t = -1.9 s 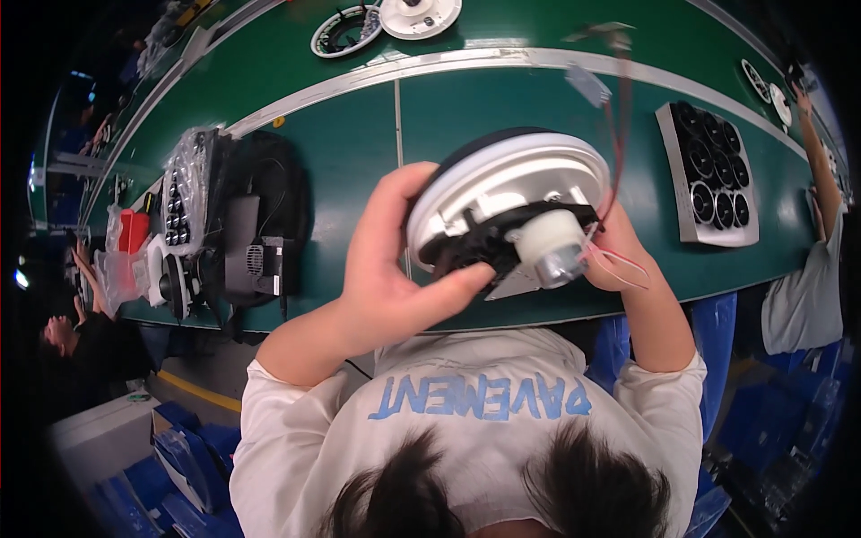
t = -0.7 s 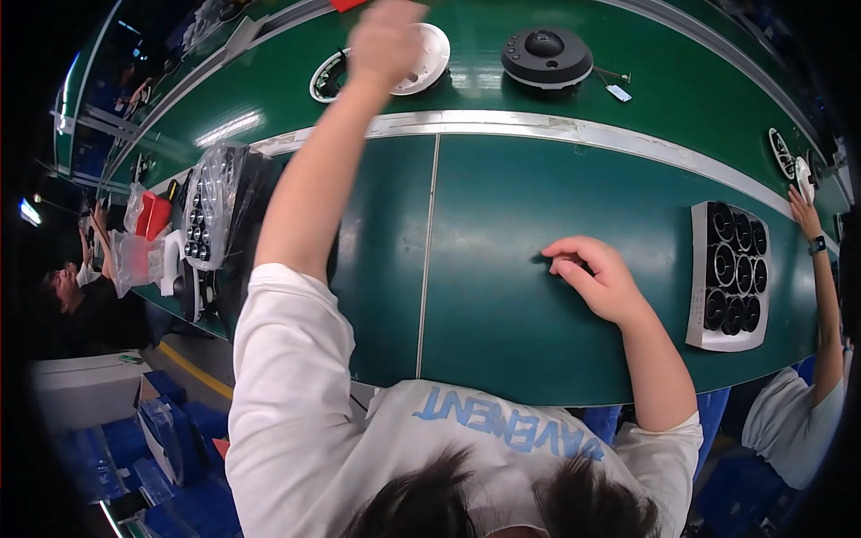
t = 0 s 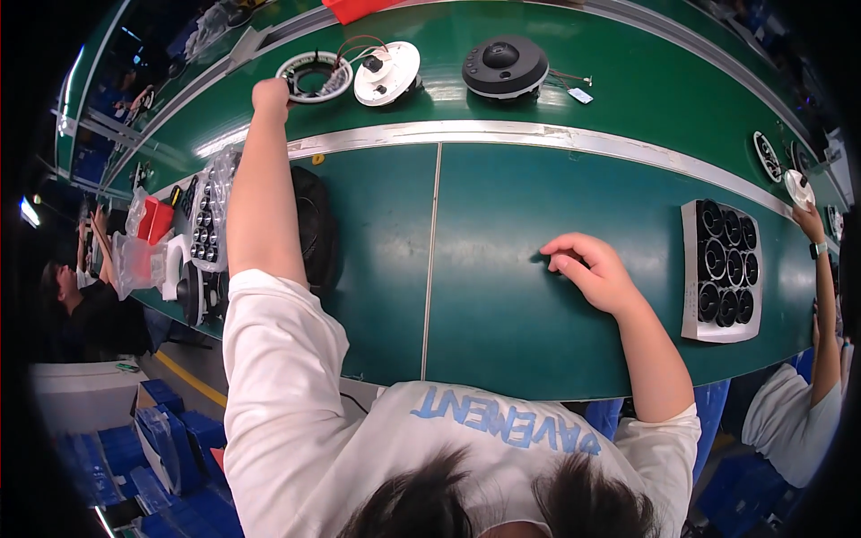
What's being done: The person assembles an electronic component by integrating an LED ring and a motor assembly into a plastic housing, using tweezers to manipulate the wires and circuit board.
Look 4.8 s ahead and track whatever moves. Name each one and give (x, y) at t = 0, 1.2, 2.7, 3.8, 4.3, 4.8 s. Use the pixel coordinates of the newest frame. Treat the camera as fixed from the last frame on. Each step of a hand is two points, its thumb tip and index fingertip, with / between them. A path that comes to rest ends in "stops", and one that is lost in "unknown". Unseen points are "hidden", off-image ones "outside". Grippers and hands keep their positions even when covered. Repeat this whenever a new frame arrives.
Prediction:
round housing with LED ring: (313, 77) (579, 233) (330, 198) (374, 210) (400, 206) (427, 211)
white disc with motor assembly: (386, 74) (503, 261) (469, 252) (471, 294) (518, 268) (503, 316)
left hand: (284, 79)/(287, 77) (422, 138)/(554, 128) (343, 206)/(349, 184) (450, 274)/(391, 233) (446, 257)/(400, 221) (448, 267)/(401, 204)
right hand: (560, 264)/(548, 253) (630, 174)/(603, 145) (496, 236)/(501, 223) (455, 328)/(463, 286) (505, 263)/(492, 254) (495, 270)/(503, 269)

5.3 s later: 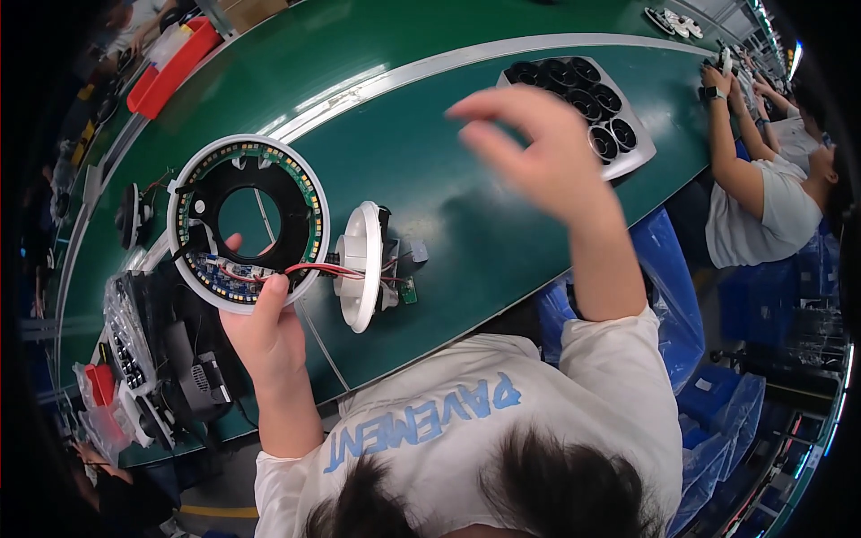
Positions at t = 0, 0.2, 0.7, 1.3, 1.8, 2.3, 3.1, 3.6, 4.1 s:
round housing with LED ring: (248, 223) (264, 212) (286, 210) (299, 213) (300, 210) (289, 211) (340, 224) (355, 228) (332, 249)
white disc with motor assembly: (365, 266) (373, 263) (377, 270) (384, 282) (382, 297) (376, 276) (482, 158) (494, 162) (396, 225)
black plastic cup insert: (556, 73) (556, 73) (565, 81) (276, 228) (275, 225) (272, 219) (322, 232) (338, 235) hidden
left hand: (279, 277)/(239, 230) (286, 273)/(247, 227) (309, 269)/(268, 224) (329, 262)/(291, 204) (325, 264)/(295, 214) (319, 263)/(283, 210) (371, 285)/(322, 227) (384, 284)/(340, 230) (400, 287)/(361, 230)
right hand: (483, 139)/(478, 116) (572, 115)/(570, 81) (562, 110)/(567, 68) (329, 227)/(294, 192) (345, 263)/(335, 226) (447, 303)/(445, 296) (492, 212)/(457, 175) (520, 226)/(496, 170) (455, 237)/(472, 241)

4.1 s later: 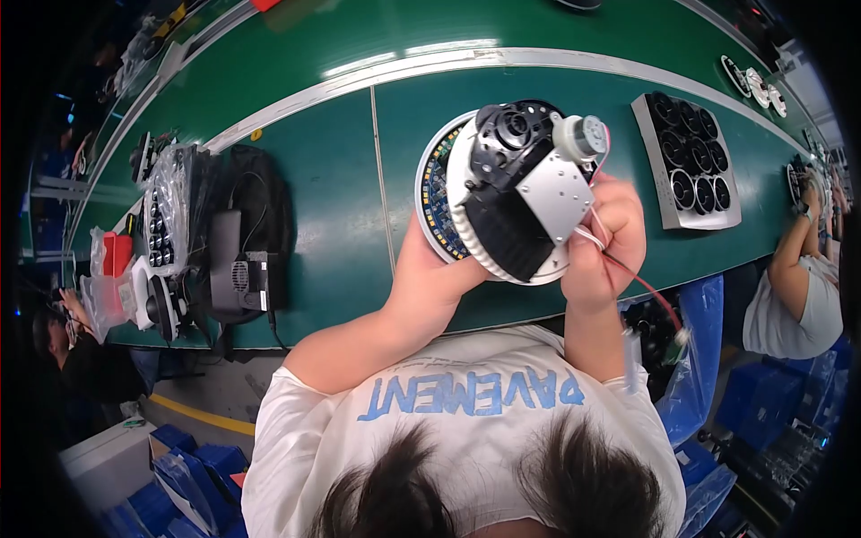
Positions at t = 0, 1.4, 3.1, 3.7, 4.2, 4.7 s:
round housing with LED ring: (451, 191) (457, 187) (449, 192) (446, 194) (501, 192) (546, 199)
white disc with motor assembly: (525, 191) (523, 190) (554, 199) (548, 200) (533, 219) (504, 206)
left hand: (511, 250)/(484, 183) (506, 253)/(481, 191) (514, 300)/(497, 191) (517, 302)/(492, 195) (490, 263)/(486, 184) (439, 200)/(463, 174)
right hand: (575, 223)/(591, 232) (567, 220)/(609, 171) (605, 239)/(614, 149) (588, 236)/(611, 152) (567, 254)/(593, 165) (560, 254)/(566, 164)

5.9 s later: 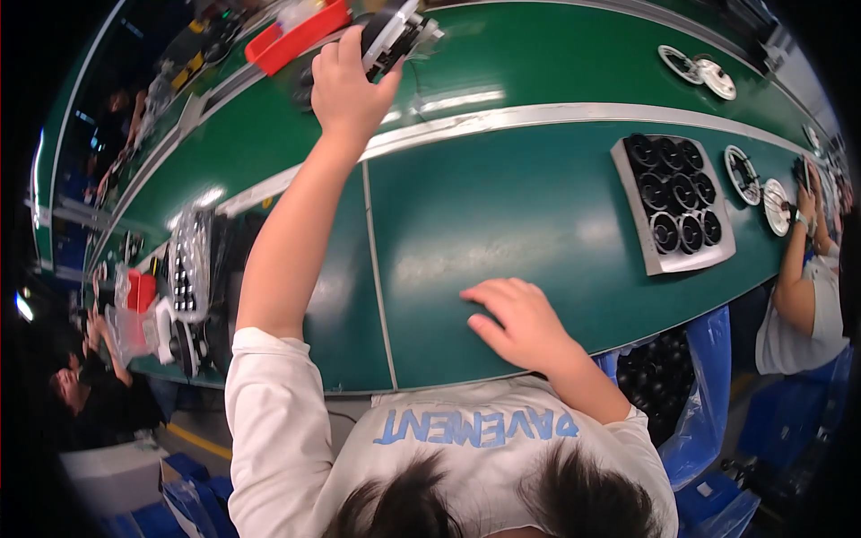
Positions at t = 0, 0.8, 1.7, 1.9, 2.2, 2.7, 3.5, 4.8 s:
round housing with LED ring: (377, 40) (394, 70) (340, 80) stops
round housing with LED ring: (679, 63) (679, 63) (647, 46) (626, 50) (627, 49) (627, 20) (314, 46) (225, 252)
white disc with motor assembly: (716, 78) (716, 78) (716, 78) (716, 78) (716, 78) (656, 62) (261, 445) (371, 333)
left hand: (396, 68)/(364, 35) (402, 106)/(388, 75) (507, 162)/(490, 129) (508, 172)/(490, 134) (524, 178)/(506, 137) (523, 171)/(506, 132) (485, 109)/(441, 60) (250, 276)/(254, 247)
right hand: (479, 320)/(472, 295) (460, 325)/(453, 309) (635, 84)/(632, 76) (634, 71)/(636, 61) (629, 74)/(635, 64) (647, 50)/(641, 35) (394, 125)/(401, 64) (405, 289)/(398, 284)

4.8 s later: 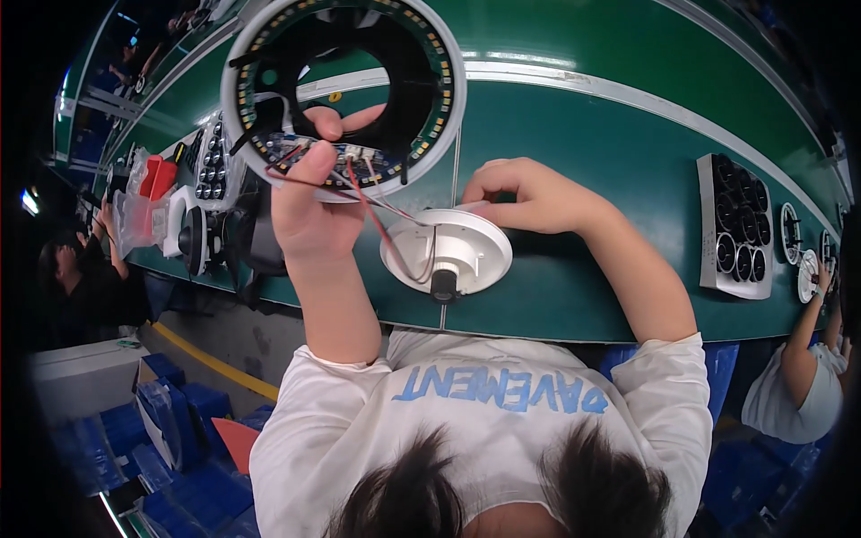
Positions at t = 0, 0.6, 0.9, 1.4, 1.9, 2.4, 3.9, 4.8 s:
round housing with LED ring: (343, 87) (346, 100) (387, 97) (338, 95) (376, 101) (399, 111) (516, 112) (477, 124)
white disc with motor assembly: (447, 254) (448, 231) (460, 240) (450, 222) (475, 217) (520, 225) (538, 216) (529, 236)
black plastic cup insert: hidden hidden hidden hidden hidden hidden (757, 209) (595, 154)
left hand: (322, 152)/(334, 122) (334, 199)/(326, 140) (326, 197)/(342, 142) (317, 164)/(316, 126) (435, 182)/(386, 142) (440, 164)/(396, 144) (436, 169)/(415, 117) (491, 196)/(461, 134)
right hand: (479, 218)/(469, 212) (549, 220)/(552, 222) (512, 225)/(498, 198) (515, 177)/(535, 170) (521, 176)/(517, 153) (500, 179)/(493, 165) (743, 219)/(760, 195) (609, 203)/(600, 113)

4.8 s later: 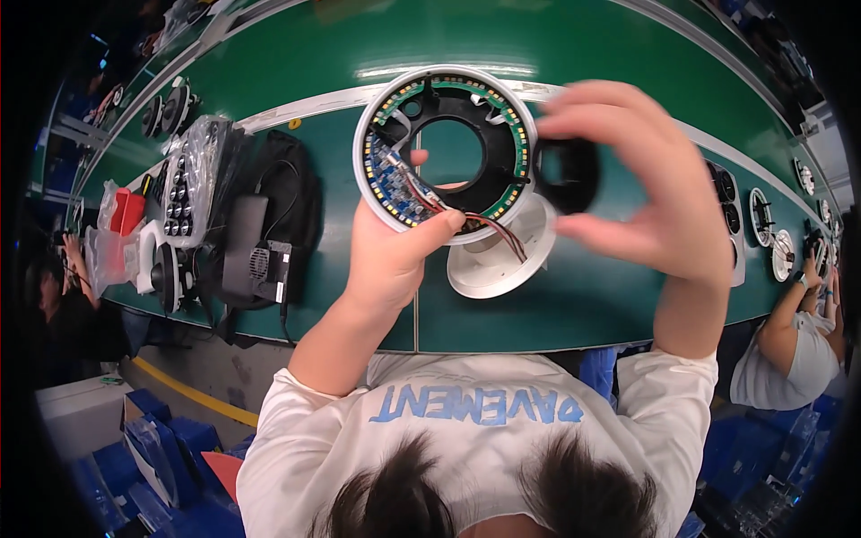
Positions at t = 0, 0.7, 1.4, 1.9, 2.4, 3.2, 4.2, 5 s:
round housing with LED ring: (447, 153) (451, 151) (451, 152) (494, 184) (519, 209) (522, 216) (507, 220) (527, 254)
white disc with motor assembly: (500, 253) (499, 263) (520, 235) (624, 206) (656, 257) (639, 267) (573, 235) (534, 280)
black plastic cup insert: (566, 172) (454, 152) (451, 151) (493, 181) (516, 206) (520, 214) hidden hidden
left hand: (461, 218)/(428, 155) (474, 216)/(446, 141) (472, 224)/(446, 153) (504, 263)/(478, 183) (517, 273)/(491, 194) (524, 286)/(502, 207) (532, 321)/(514, 201) (511, 260)/(514, 226)
right hand: (582, 220)/(571, 130) (500, 189)/(466, 160) (542, 283)/(497, 258) (603, 244)/(577, 212) (621, 292)/(645, 241) (642, 267)/(638, 202) (607, 273)/(628, 195) (569, 308)/(586, 214)

